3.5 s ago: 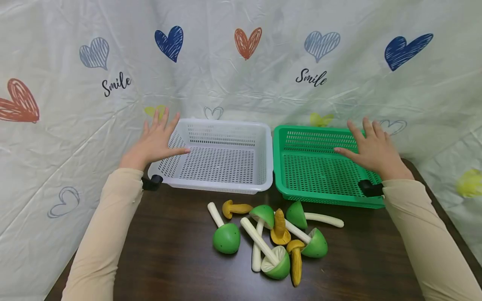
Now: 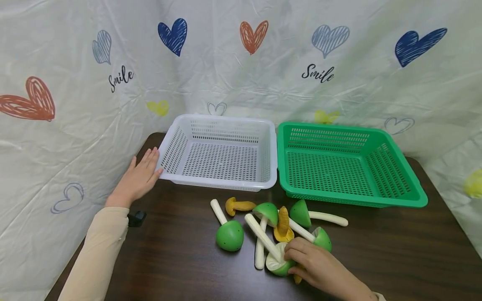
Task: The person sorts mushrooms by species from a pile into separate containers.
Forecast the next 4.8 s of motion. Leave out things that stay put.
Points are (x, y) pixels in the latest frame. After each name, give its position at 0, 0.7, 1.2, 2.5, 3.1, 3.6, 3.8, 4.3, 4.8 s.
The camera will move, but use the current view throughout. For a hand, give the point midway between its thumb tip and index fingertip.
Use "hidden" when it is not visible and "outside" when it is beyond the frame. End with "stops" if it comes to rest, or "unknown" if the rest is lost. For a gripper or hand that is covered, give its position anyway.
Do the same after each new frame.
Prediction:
green-capped mushroom with white stem: (274, 253) (277, 244) (275, 232) (261, 188) (253, 171) (250, 164) (249, 164) (246, 166) (254, 169)
right hand: (291, 269) (296, 261) (297, 250) (280, 200) (271, 182) (266, 171) (263, 170) (258, 171) (261, 172)

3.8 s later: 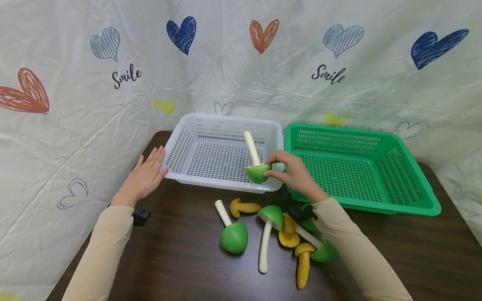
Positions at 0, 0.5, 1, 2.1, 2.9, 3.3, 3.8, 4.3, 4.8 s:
right hand: (270, 172) (265, 173) (267, 174) (285, 183) (326, 226) (331, 237) (328, 248) stops

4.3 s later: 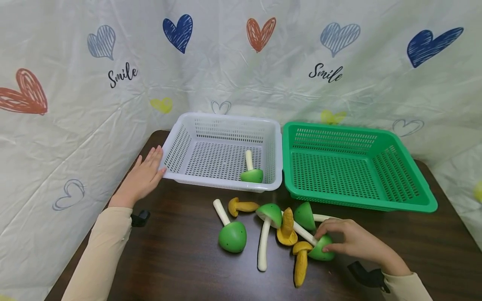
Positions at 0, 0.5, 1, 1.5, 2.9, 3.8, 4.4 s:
green-capped mushroom with white stem: (317, 245) (317, 246) (317, 246) (317, 246) (315, 245) (314, 243) (308, 233)
right hand: (324, 248) (325, 249) (328, 252) (326, 253) (332, 257) (333, 258) (327, 248)

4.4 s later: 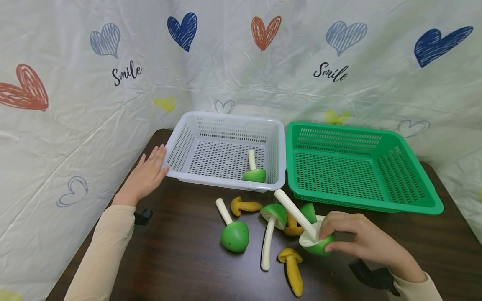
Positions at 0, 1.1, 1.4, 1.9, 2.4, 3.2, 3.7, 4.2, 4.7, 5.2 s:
green-capped mushroom with white stem: (312, 233) (297, 205) (286, 197) (275, 183) (264, 171) (258, 164) (263, 168) stops
right hand: (331, 249) (313, 219) (301, 208) (288, 192) (273, 175) (266, 166) (270, 164) (277, 167) (294, 181) (302, 197)

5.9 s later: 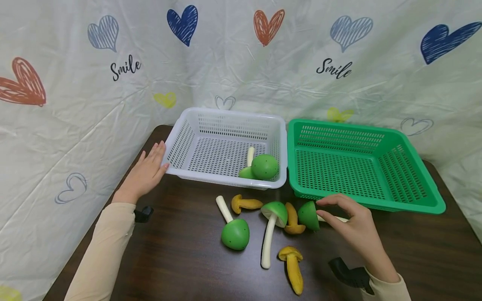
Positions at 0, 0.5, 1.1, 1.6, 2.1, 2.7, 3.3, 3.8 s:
green-capped mushroom with curved white stem: (313, 216) (314, 216) (314, 216) (313, 216) (316, 216) (320, 222) (316, 226) (299, 235)
right hand: (325, 211) (330, 216) (324, 218) (322, 220) (327, 220) (333, 230) (330, 238) (318, 249)

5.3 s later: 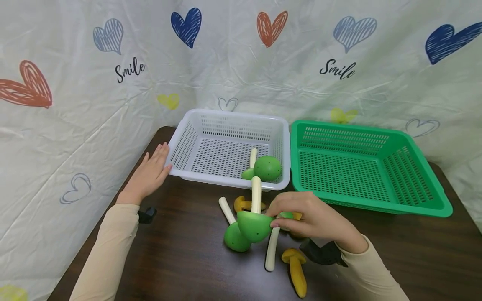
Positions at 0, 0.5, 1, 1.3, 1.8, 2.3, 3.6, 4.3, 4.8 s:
green-capped mushroom with curved white stem: (255, 217) (247, 193) (239, 175) (236, 166) (233, 163) (230, 167) (210, 148) stops
right hand: (277, 226) (267, 200) (256, 180) (250, 169) (244, 163) (245, 164) (275, 188) (268, 210) (255, 224)

